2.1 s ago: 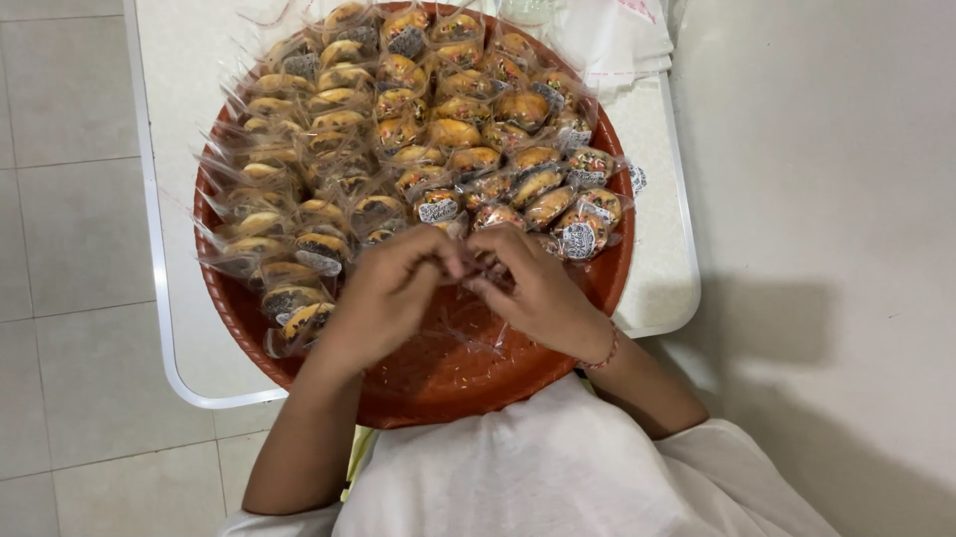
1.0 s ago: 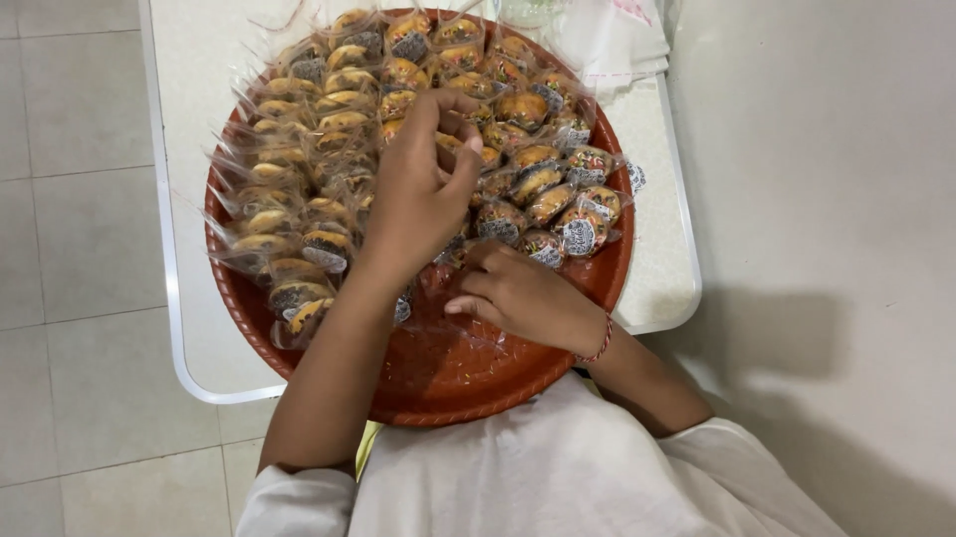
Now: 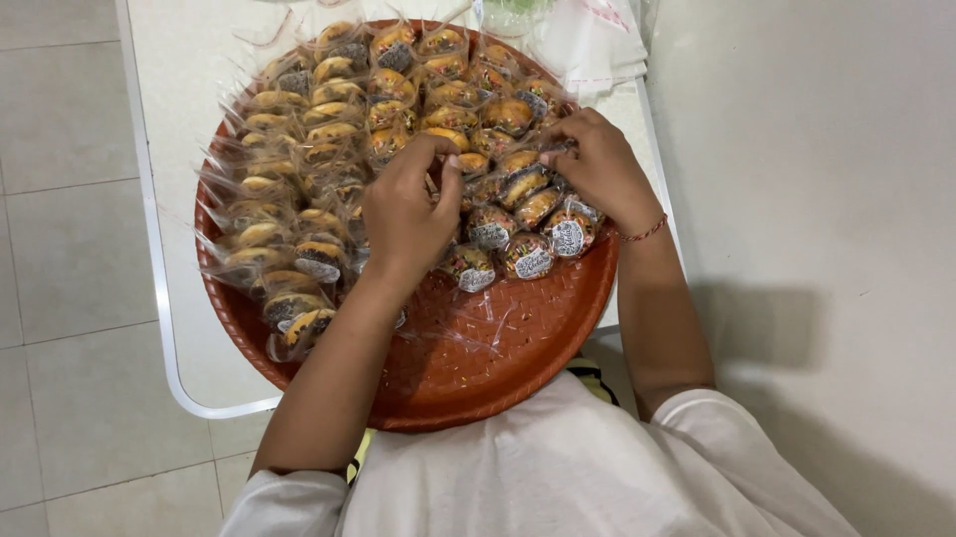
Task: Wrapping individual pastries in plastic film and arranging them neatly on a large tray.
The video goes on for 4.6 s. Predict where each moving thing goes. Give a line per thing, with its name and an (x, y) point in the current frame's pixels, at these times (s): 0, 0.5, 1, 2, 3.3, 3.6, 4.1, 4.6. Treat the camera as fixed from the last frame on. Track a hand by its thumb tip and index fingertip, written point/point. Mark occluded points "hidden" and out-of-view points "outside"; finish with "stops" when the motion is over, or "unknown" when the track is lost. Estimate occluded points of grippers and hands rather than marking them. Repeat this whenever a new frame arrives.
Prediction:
wrapped sprinkle pastry with label: (518, 161) (523, 157) (468, 127) (433, 164) (443, 190) stops
left hand: (448, 155)/(455, 153) (446, 154)/(449, 150) (410, 136)/(418, 113) (380, 131)/(400, 125) (442, 147)/(442, 162) (456, 145)/(456, 156) (452, 145)/(450, 159) (455, 156)/(450, 172)
right hand: (543, 160)/(547, 138) (561, 149)/(560, 145) (513, 97)/(509, 96) (468, 141)/(469, 152) (478, 124)/(457, 128) (475, 129)/(459, 141) (459, 149)/(458, 147) (466, 144)/(467, 153)

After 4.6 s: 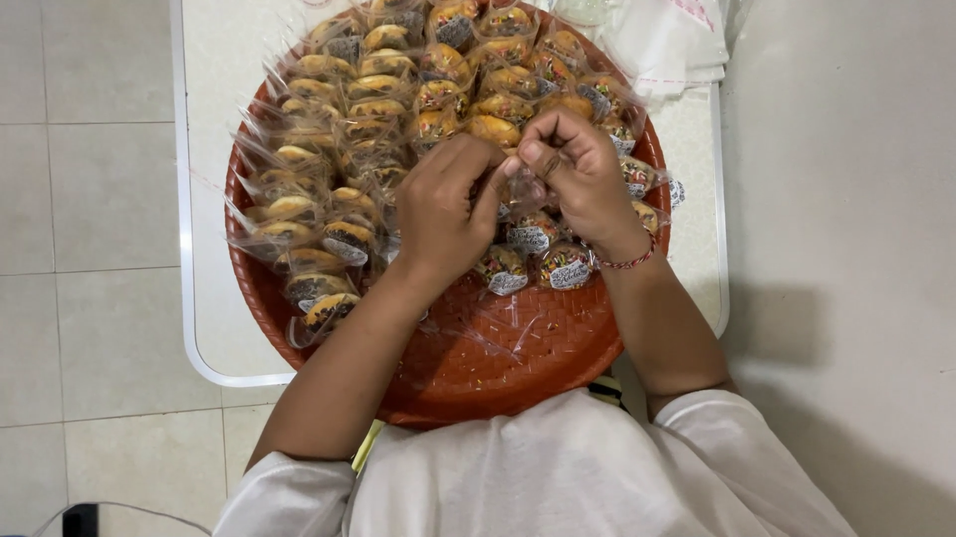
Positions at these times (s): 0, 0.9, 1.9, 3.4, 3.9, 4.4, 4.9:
wrapped sprinkle pastry with label: (500, 197) (448, 154) (461, 167) (510, 168) (511, 163) (519, 162) (501, 161)
left hand: (514, 155)/(505, 171) (398, 118)/(407, 120) (414, 124)/(421, 125) (466, 154)/(480, 157) (464, 145)/(488, 148) (497, 168)/(513, 137) (478, 152)/(496, 134)
right hand: (525, 139)/(524, 149) (522, 215)/(519, 218) (514, 184)/(518, 189) (539, 126)/(541, 145) (539, 121)/(537, 132) (546, 120)/(547, 130) (561, 133)/(569, 99)

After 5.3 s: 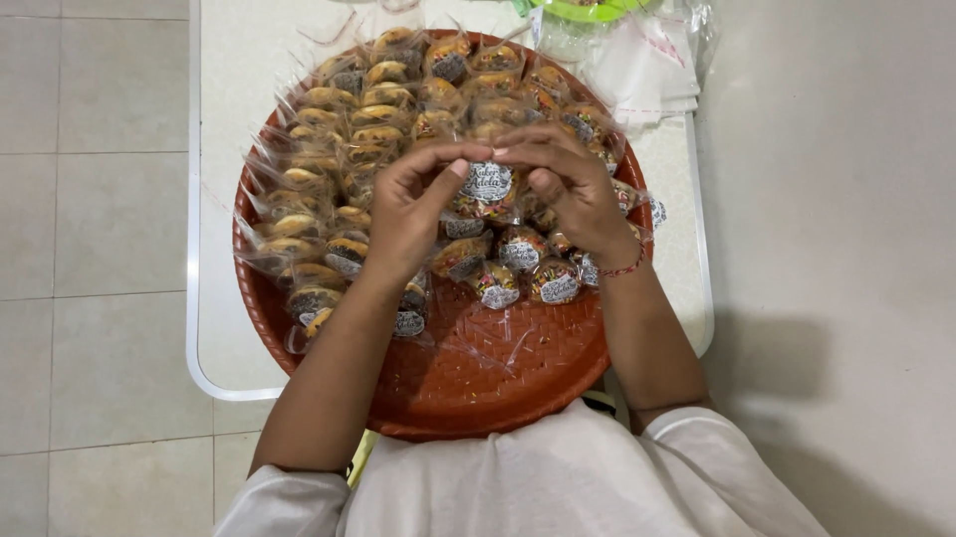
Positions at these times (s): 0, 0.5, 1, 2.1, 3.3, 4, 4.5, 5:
wrapped sprinkle pastry with label: (487, 183) (497, 182) (498, 181) (492, 149) (544, 145) (580, 174) (564, 178) (569, 184)
left hand: (464, 166)/(482, 154) (473, 166)/(489, 147) (475, 170)/(485, 147) (477, 168)/(460, 120) (534, 210)/(489, 143) (556, 287)/(578, 222) (543, 281)/(572, 224) (555, 279)/(574, 223)
right hand: (529, 171)/(496, 153) (510, 174)/(504, 147) (515, 175)/(506, 147) (490, 177)/(519, 110) (550, 161)/(568, 124) (596, 186)/(582, 160) (578, 185)/(584, 166) (654, 169)/(647, 163)

